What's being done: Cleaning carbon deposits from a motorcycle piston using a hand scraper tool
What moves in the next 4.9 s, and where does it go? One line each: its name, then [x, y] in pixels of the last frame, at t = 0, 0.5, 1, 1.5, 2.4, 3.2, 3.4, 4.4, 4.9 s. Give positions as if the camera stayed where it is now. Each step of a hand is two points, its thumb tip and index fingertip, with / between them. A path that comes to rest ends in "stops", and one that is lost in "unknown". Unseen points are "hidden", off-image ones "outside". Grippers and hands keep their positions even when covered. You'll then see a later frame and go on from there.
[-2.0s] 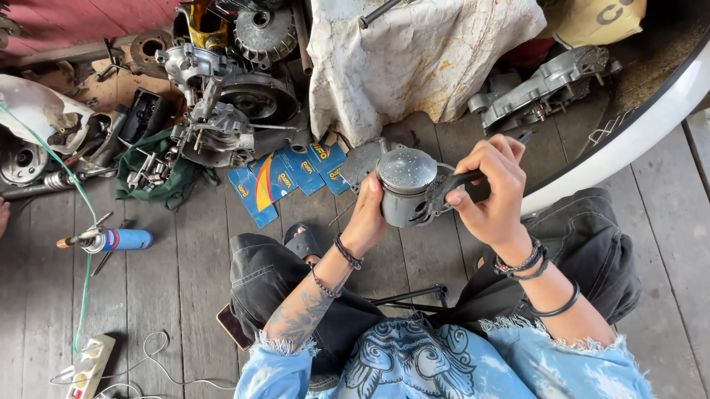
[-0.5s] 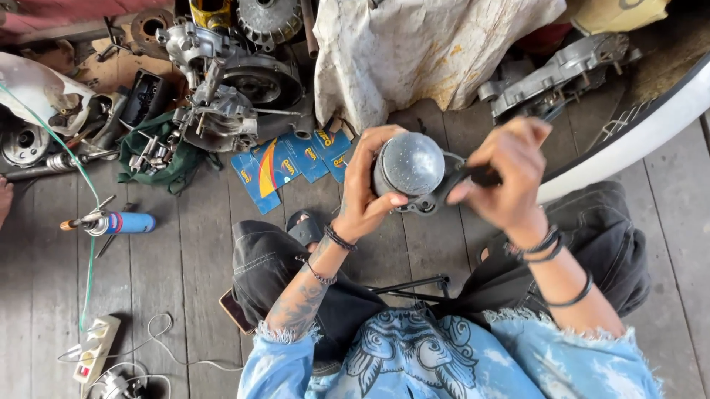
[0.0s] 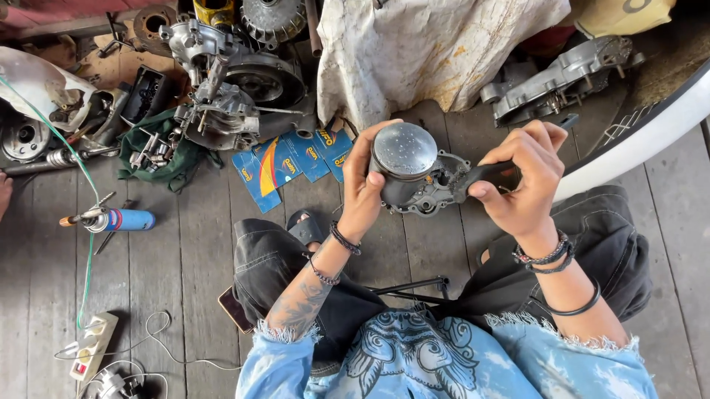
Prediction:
grey metal piston: [403, 162] [409, 172] [406, 174] [408, 171] [414, 183] [406, 200] [405, 202] [400, 180] [413, 181]
black-handled wire brush: [501, 168] [497, 177] [493, 177] [496, 175] [495, 171] [500, 172] [498, 186] [527, 139] [507, 163]
left hand: [371, 180]/[395, 122] [414, 213]/[395, 145] [411, 213]/[386, 149] [404, 212]/[387, 146] [383, 174]/[426, 150] [361, 175]/[433, 161] [365, 176]/[439, 179] [371, 180]/[411, 146] [381, 196]/[427, 153]
right hand: [470, 195]/[486, 170] [451, 206]/[477, 176] [449, 210]/[474, 179] [453, 204]/[476, 174] [448, 205]/[467, 173] [460, 207]/[477, 176] [454, 228]/[468, 189] [514, 131]/[514, 141] [487, 188]/[490, 167]

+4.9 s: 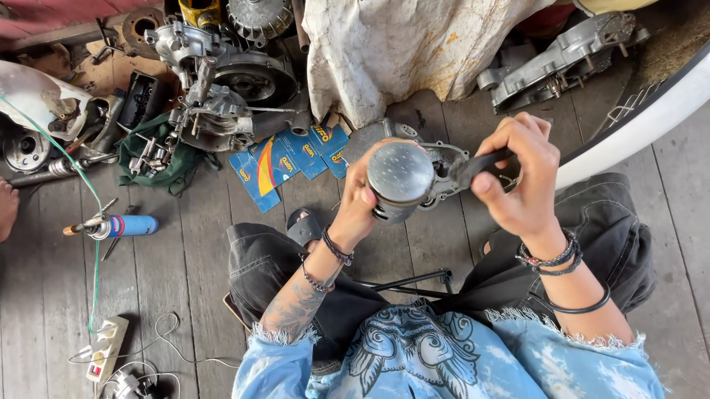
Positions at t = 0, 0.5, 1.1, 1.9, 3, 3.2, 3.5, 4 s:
grey metal piston: [399, 180] [403, 182] [399, 185] [404, 190] [406, 191] [408, 195] [408, 193] [403, 189]
black-handled wire brush: [495, 157] [496, 171] [505, 174] [508, 168] [508, 180] [519, 168] [518, 169] [508, 176]
left hand: [366, 197]/[413, 150] [381, 213]/[408, 148] [387, 219]/[402, 153] [374, 215]/[419, 162] [394, 228]/[408, 159] [401, 234]/[410, 163] [401, 230]/[410, 160] [418, 230]/[390, 157]
right hand: [473, 185]/[478, 161] [450, 218]/[475, 175] [470, 221]/[486, 173] [463, 228]/[480, 177] [463, 241]/[482, 189] [472, 222]/[497, 171] [470, 223]/[497, 173] [456, 234]/[484, 184]

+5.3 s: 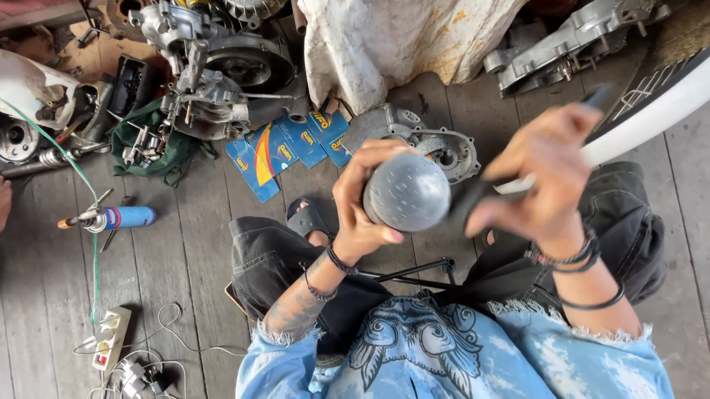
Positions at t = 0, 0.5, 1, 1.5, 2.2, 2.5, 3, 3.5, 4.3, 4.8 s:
grey metal piston: [406, 193] [405, 177] [414, 168] [413, 189] [411, 185] [409, 179] [407, 193] [420, 182] [411, 187] [417, 185]
black-handled wire brush: [524, 168] [527, 154] [500, 153] [514, 183] [519, 183] [513, 174] [517, 183] [496, 198] [522, 170] [527, 179]
left hand: [400, 240]/[400, 155] [375, 214]/[401, 134] [420, 199]/[402, 123] [426, 226]/[388, 174] [427, 219]/[380, 173] [428, 208]/[382, 171] [424, 218]/[377, 189] [429, 214]/[394, 179] [429, 221]/[380, 174] [433, 219]/[390, 174]
right hand: [475, 228]/[491, 175] [502, 200]/[505, 161] [472, 194]/[480, 155] [470, 247]/[489, 192] [456, 242]/[489, 192] [460, 227]/[491, 178] [460, 240]/[488, 189] [433, 269]/[468, 212] [468, 221]/[498, 176] [470, 241]/[493, 186]

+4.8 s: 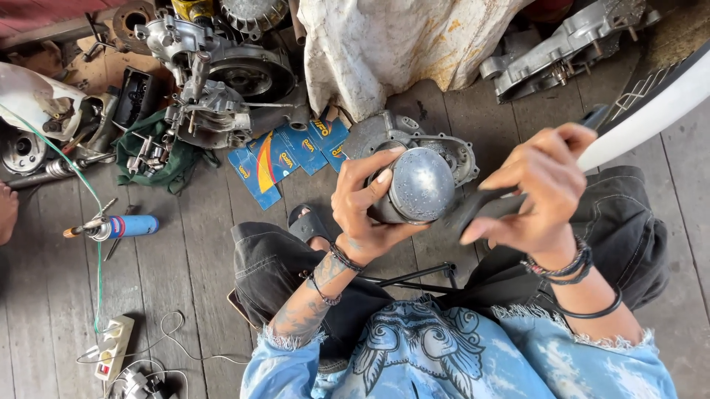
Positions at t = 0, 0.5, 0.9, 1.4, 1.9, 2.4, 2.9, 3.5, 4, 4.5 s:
grey metal piston: [414, 187] [406, 181] [404, 183] [394, 172] [390, 175] [394, 188] [404, 185] [412, 174] [426, 186] [421, 166]
black-handled wire brush: [521, 180] [516, 174] [501, 190] [507, 177] [496, 183] [501, 175] [515, 158] [507, 145] [479, 174] [468, 160]
left hand: [430, 220]/[388, 177] [428, 211]/[377, 173] [427, 206]/[376, 180] [419, 198]/[371, 139] [420, 200]/[379, 141] [417, 191]/[388, 154] [390, 219]/[427, 150] [373, 165]/[418, 131] [430, 174]/[439, 170] [410, 165]/[385, 131]
right hand: [467, 241]/[489, 187] [459, 227]/[489, 180] [440, 248]/[470, 198] [459, 226]/[485, 183] [446, 233]/[473, 188] [448, 222]/[476, 179] [485, 198]/[497, 165] [470, 165]/[488, 147] [446, 171]/[456, 155] [418, 192]/[431, 132]

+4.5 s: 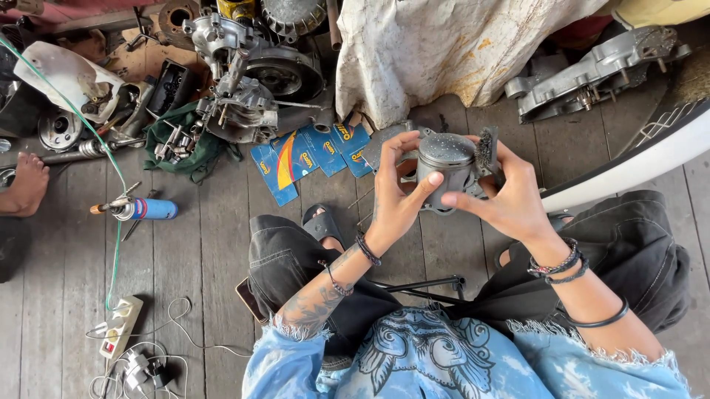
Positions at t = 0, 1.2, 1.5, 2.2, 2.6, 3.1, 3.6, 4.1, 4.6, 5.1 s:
grey metal piston: [446, 171] [462, 193] [481, 177] [477, 197] [456, 197] [450, 214] [433, 209] [429, 196] [428, 187] [430, 195]
black-handled wire brush: [493, 168] [507, 188] [526, 164] [522, 178] [506, 170] [509, 221] [529, 200] [506, 194] [505, 196] [499, 180]
left hand: [436, 169]/[413, 135] [449, 228]/[446, 151] [456, 215]/[451, 148] [448, 216]/[459, 168] [441, 225]/[440, 164] [448, 205]/[456, 183] [410, 167]/[470, 178] [385, 182]/[450, 159] [398, 185]/[429, 155] [407, 165]/[440, 166]
right hand: [441, 196]/[458, 140] [462, 224]/[466, 161] [499, 165]/[485, 159] [493, 205]/[479, 162] [485, 175]/[475, 160] [472, 199]/[471, 202] [475, 185]/[477, 190] [454, 199]/[468, 180] [453, 189]/[464, 172] [455, 189]/[468, 173]

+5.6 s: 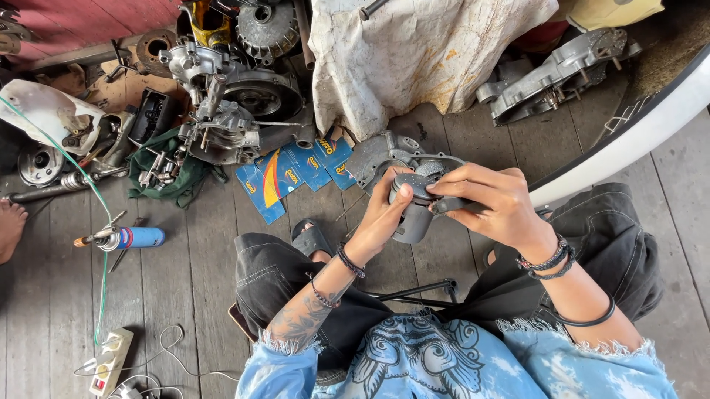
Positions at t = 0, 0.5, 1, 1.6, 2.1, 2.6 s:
black-handled wire brush: [468, 202] [473, 196] [486, 207] [510, 219] [507, 197] [473, 186]
left hand: [404, 180]/[417, 180] [434, 186]/[424, 181] [374, 181]/[423, 173] [389, 251]/[391, 179] [401, 249]/[404, 180] [414, 210]/[411, 178]
right hand: [438, 202]/[434, 195] [452, 191]/[435, 180] [450, 180]/[448, 181] [429, 215]/[435, 199] [433, 225]/[449, 206] [442, 198]/[432, 181]

